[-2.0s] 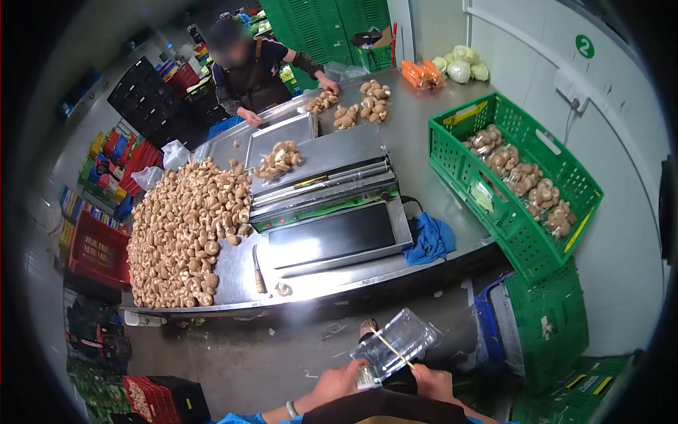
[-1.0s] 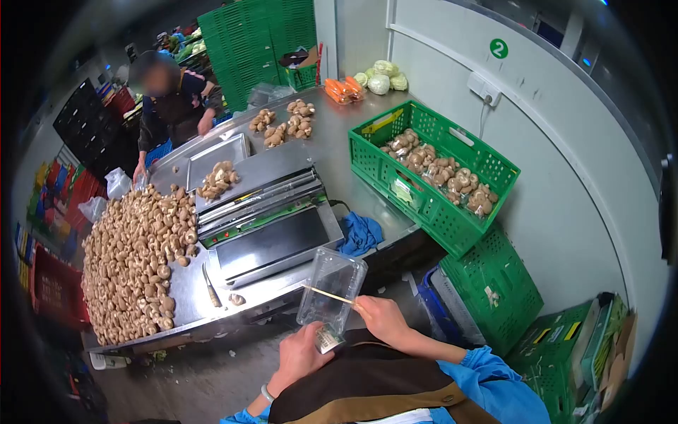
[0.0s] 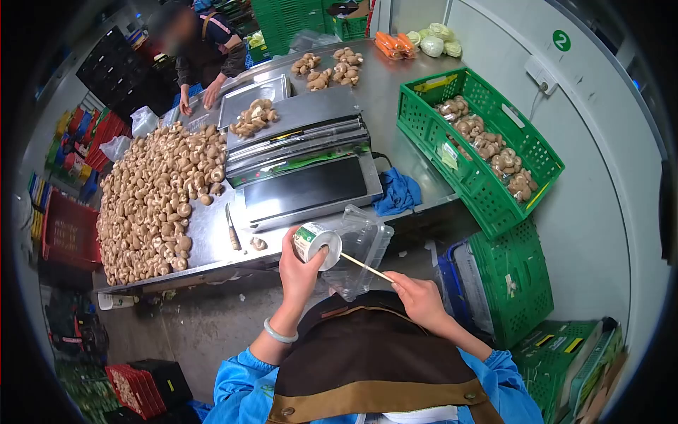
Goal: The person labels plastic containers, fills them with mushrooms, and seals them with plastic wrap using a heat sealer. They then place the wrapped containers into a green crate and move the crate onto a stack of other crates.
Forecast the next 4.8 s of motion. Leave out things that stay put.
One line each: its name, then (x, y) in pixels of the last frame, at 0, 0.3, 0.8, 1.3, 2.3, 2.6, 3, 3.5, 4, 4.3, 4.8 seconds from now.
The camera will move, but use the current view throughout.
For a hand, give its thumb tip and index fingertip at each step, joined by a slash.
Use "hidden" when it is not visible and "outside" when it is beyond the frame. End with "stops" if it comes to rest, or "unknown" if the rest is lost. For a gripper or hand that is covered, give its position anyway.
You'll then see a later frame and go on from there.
clear plastic container: (358, 252) (358, 235) (380, 250) (374, 249) (372, 255) (372, 262) (368, 268) (362, 283) (361, 291) (361, 297) (353, 306)
wooden stick: (367, 267) (370, 271) (361, 270) (371, 263) (361, 263) (349, 257) (343, 258) (366, 278) (371, 291) (378, 297) (375, 298)
roll of green and white labels: (317, 246) (349, 256) (362, 271) (365, 259) (364, 267) (368, 269) (359, 274) (358, 279) (359, 290) (358, 293) (354, 298)
left hand: (325, 250)/(301, 228) (353, 270)/(335, 239) (339, 262)/(343, 238) (339, 254)/(341, 239) (339, 265)/(340, 252) (343, 271)/(343, 256) (336, 279)/(340, 263) (337, 287)/(340, 267) (340, 297)/(347, 272) (341, 300)/(352, 279) (333, 305)/(345, 291)
right hand: (396, 287)/(389, 273) (388, 285)/(382, 273) (390, 289)/(382, 280) (398, 284)/(390, 272) (386, 284)/(382, 281) (387, 269)/(390, 258) (359, 295)/(361, 250) (355, 259)/(360, 274) (358, 284)/(359, 291) (351, 269)/(350, 282) (344, 279)/(343, 292)

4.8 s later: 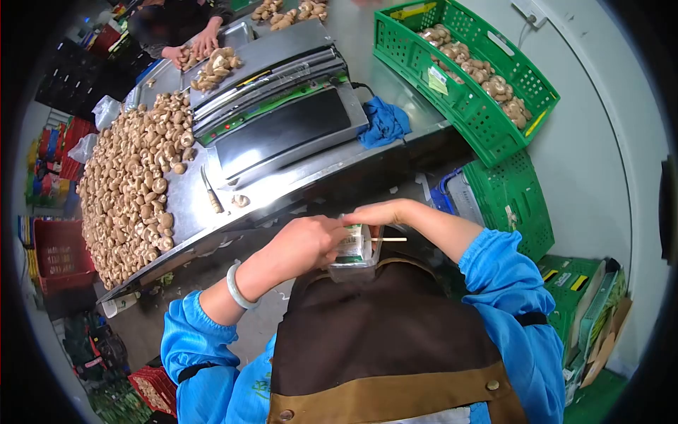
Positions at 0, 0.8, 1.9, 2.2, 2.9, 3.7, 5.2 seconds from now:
clear plastic container: (354, 252) (353, 254) (360, 257) (356, 255) (330, 239) (322, 225) (374, 244)
wooden stick: (377, 240) (377, 235) (382, 232) (375, 230) (333, 218) hidden hidden
roll of green and white labels: (354, 243) (351, 239) (357, 242) (348, 244) (325, 226) (316, 208) (370, 239)
left hand: (332, 255)/(344, 236) (325, 250)/(342, 233) (335, 251)/(340, 239) (318, 253)/(332, 238) (275, 182)/(285, 191) (303, 213)/(312, 193) (351, 226)/(356, 219)
right hand: (340, 222)/(340, 238) (337, 219)/(338, 235) (335, 222)/(346, 239) (332, 226)/(343, 241) (310, 205)/(319, 226) (330, 218)/(319, 197) (385, 225)/(374, 222)

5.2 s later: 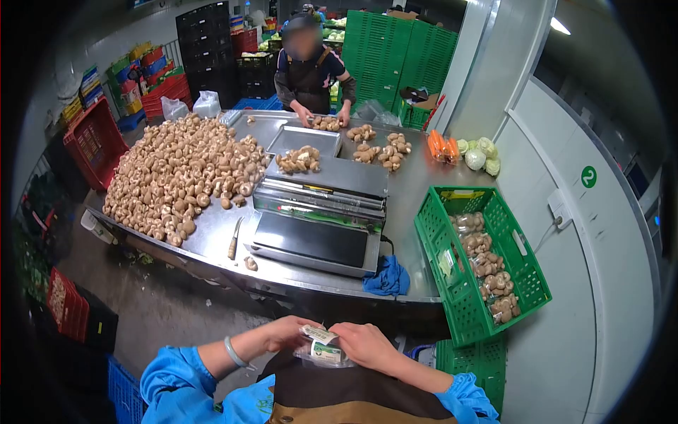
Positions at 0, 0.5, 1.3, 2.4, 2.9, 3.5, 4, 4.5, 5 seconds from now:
clear plastic container: (324, 352) (308, 348) (345, 349) hidden hidden hidden hidden hidden hidden
wooden stick: hidden (284, 336) (348, 333) hidden hidden hidden hidden hidden hidden
roll of green and white labels: (323, 344) (305, 341) (356, 350) hidden hidden hidden hidden hidden hidden
left hand: (316, 330)/(323, 329) (321, 326)/(326, 328) (326, 352)/(329, 347) (357, 355)/(353, 356) (378, 320)/(386, 318) (378, 287)/(381, 283) (372, 287)/(373, 288) (394, 294)/(392, 297) (401, 292)/(404, 286)
right hand: (338, 338)/(333, 333) (325, 337)/(313, 329) (387, 347)/(379, 344) (373, 351)/(370, 343) (396, 353)/(396, 349) (409, 372)/(410, 368) (431, 338)/(430, 334) (407, 283)/(416, 273) (418, 289)/(422, 285)

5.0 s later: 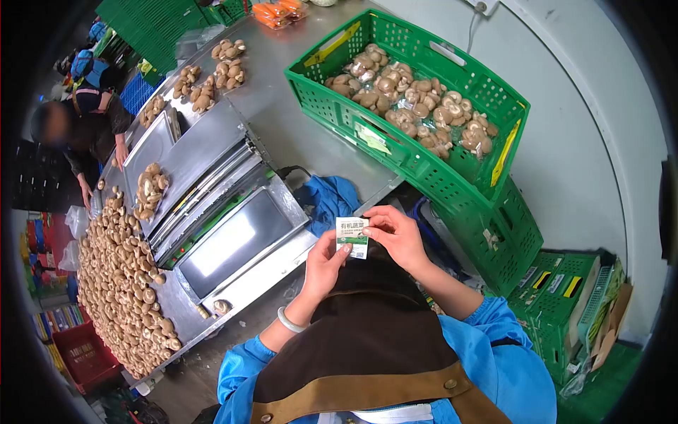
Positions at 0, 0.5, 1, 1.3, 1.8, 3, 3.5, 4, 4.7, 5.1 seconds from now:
green and white label: (352, 237) (366, 244) (369, 246) (370, 247) (370, 249) (379, 213) (379, 213) (379, 213) hidden hidden
left hand: (350, 246)/(348, 232) (363, 236)/(367, 233) (369, 238)/(365, 230) (366, 241)/(363, 233) (364, 241)/(364, 244) (329, 270)/(314, 259) (283, 301)/(278, 297) (158, 292)/(160, 289) (118, 213)/(116, 212) (127, 193)/(125, 188)
right hand: (366, 231)/(367, 219) (382, 232)/(384, 225) (379, 240)/(378, 229) (379, 240)/(377, 232) (380, 243)/(375, 234) (331, 266)/(333, 260) (319, 229)/(320, 226) (328, 238)/(330, 230) (337, 229)/(337, 226) (225, 203)/(221, 199)

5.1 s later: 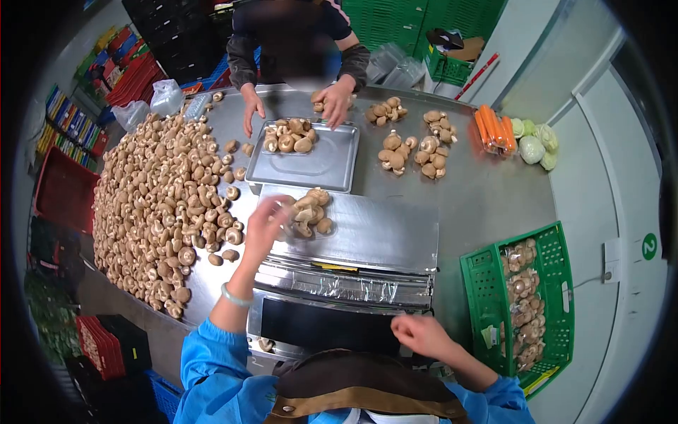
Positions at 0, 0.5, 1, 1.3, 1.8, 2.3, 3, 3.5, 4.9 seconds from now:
clear tray of mushrooms: (305, 214) (305, 214) (305, 214) (305, 214) (305, 214) (305, 214) (332, 230) (346, 238) (346, 238)
left hand: (291, 216)/(287, 199) (288, 307)/(292, 302) (260, 336)/(259, 315) (264, 337)/(262, 325) (193, 317)/(192, 301) (181, 302)/(182, 301) (320, 206)/(324, 206) (267, 212)/(270, 199) (282, 273)/(277, 279)
right hand: (396, 334)/(396, 328) (311, 321)/(309, 306) (268, 332)/(270, 322) (271, 342)/(266, 333) (309, 356)/(305, 348) (342, 328)/(338, 321) (343, 220)/(345, 213) (385, 236)/(397, 218) (399, 294)/(401, 300)

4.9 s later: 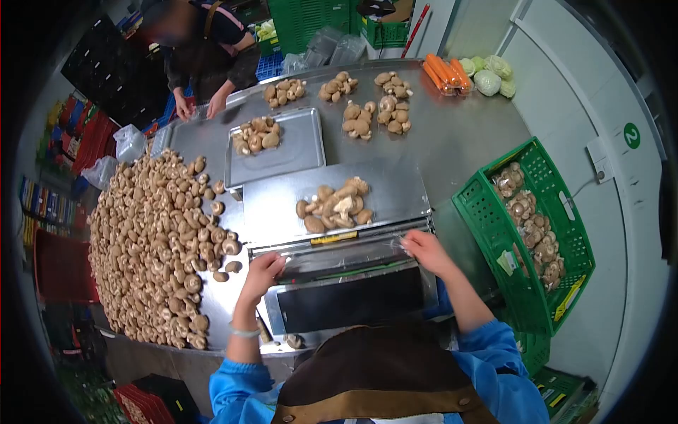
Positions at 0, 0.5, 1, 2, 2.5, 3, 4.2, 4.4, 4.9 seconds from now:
green and white label: hidden hidden hidden (477, 309) (477, 309) (477, 309) (477, 309) (477, 309) (490, 320)
clear tray of mushrooms: (334, 206) (334, 206) (337, 240) (377, 324) (400, 350) (475, 367) (539, 298) (545, 296) (545, 296)
sheet of clear plastic wrap: (343, 255) (333, 191) (337, 237) (376, 321) (399, 347) (471, 362) (539, 298) (545, 296) (545, 296)
left hand: (284, 259)/(281, 267) (302, 183)/(300, 188) (304, 219)/(302, 228) (306, 303)/(297, 305) (404, 317)/(404, 305) (470, 367)/(476, 357) (535, 287)/(539, 287) (548, 259)/(550, 256) (478, 302)/(483, 296)
right hand: (402, 243)/(407, 249) (360, 172)/(364, 173) (358, 226)/(372, 220) (439, 312)/(443, 309) (401, 336)/(385, 334) (476, 390)/(483, 347) (531, 297)/(532, 287) (556, 292)/(555, 296) (486, 321)/(485, 315)

